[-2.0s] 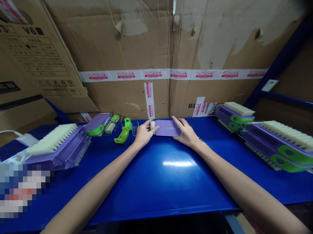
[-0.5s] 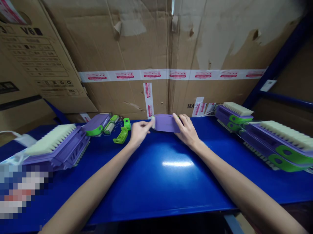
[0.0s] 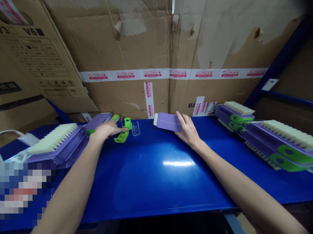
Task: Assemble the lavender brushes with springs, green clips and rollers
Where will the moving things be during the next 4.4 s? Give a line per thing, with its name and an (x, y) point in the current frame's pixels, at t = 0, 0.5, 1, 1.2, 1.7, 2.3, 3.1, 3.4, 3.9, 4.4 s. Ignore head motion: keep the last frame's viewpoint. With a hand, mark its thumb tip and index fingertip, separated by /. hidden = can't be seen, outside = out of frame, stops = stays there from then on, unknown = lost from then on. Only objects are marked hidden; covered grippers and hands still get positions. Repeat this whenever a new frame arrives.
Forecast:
green U-shaped clip: (122, 136) (124, 128) (145, 123) (147, 124) (146, 129) (150, 132) stops
clear plastic cover: (135, 129) (135, 129) hidden hidden hidden (140, 125) (145, 122) (148, 118) (150, 116) (152, 118)
left hand: (128, 128)/(118, 128) (131, 132)/(125, 128) (150, 115)/(148, 118) (150, 116)/(149, 116) (149, 125)/(147, 127) (139, 130)/(138, 125) (142, 123)/(142, 124) (146, 118)/(149, 115) (152, 116)/(151, 110) (155, 119)/(151, 109)

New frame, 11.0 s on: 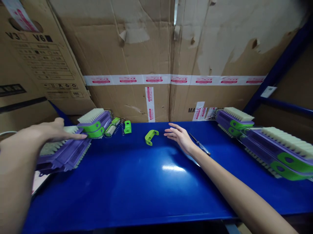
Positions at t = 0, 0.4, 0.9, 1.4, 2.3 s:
green U-shaped clip: (151, 136) (151, 136) (151, 136) (152, 137) (164, 138)
lavender brush with white bristles: (60, 144) (83, 124) (140, 127) (148, 126) (154, 129)
left hand: (82, 132)/(61, 125) (90, 126)/(78, 107) (142, 132)/(146, 117) (153, 129)/(152, 115) (158, 134)/(157, 120)
right hand: (170, 128)/(168, 124) (171, 128)/(170, 123) (158, 147)/(150, 135) (162, 140)/(157, 133) (164, 137)/(166, 135)

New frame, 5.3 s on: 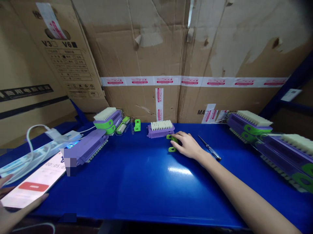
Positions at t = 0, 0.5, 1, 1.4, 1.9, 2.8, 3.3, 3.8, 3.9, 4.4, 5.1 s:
green U-shaped clip: (173, 142) (173, 141) (179, 138) (180, 137) (181, 136) (180, 130) (180, 129) (180, 129) (181, 128) (184, 126) (187, 129)
lavender brush with white bristles: (161, 129) (161, 129) (161, 129) (161, 129) (164, 130) (168, 130) (167, 129) (168, 129) (169, 129) (171, 127) (172, 132)
right hand: (172, 141)/(170, 136) (172, 141)/(171, 136) (177, 137)/(180, 131) (179, 135)/(181, 128) (177, 141)/(182, 123) (176, 135)/(181, 123) (178, 131)/(183, 122) (181, 129)/(186, 120) (181, 129)/(186, 120) (185, 128)/(192, 117) (185, 130)/(185, 120)

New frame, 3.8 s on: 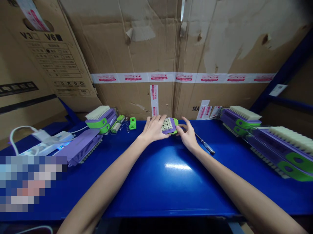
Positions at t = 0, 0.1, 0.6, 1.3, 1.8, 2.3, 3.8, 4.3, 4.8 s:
green U-shaped clip: (176, 125) (176, 125) (179, 122) (182, 125) (181, 132) (184, 130) (180, 132) (182, 128) (180, 131)
lavender brush with white bristles: (164, 126) (164, 126) (166, 124) (167, 129) stops
left hand: (169, 134)/(167, 118) (170, 134)/(168, 119) (172, 131)/(168, 117) (172, 134)/(174, 121) (172, 136)/(178, 122) (175, 138)/(179, 124) (171, 136)/(176, 123) (174, 137)/(178, 120) (177, 139)/(179, 121)
right hand: (176, 125)/(181, 117) (176, 125)/(182, 116) (180, 124)/(187, 113) (180, 126)/(180, 116) (180, 125)/(179, 117) (181, 125)/(182, 118) (179, 125)/(176, 122) (182, 120)/(176, 120) (179, 123)/(174, 126)

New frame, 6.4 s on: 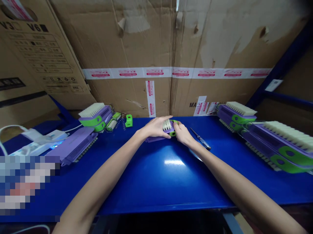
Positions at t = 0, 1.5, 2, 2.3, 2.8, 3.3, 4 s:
green U-shaped clip: hidden (180, 122) (182, 122) (178, 120) (177, 120) (174, 130) (175, 131)
left hand: (170, 138)/(173, 116) (170, 130)/(170, 115) (171, 132)/(171, 118) (170, 130)/(171, 118) (170, 132)/(173, 119) (171, 132)/(167, 117) (160, 135)/(158, 116)

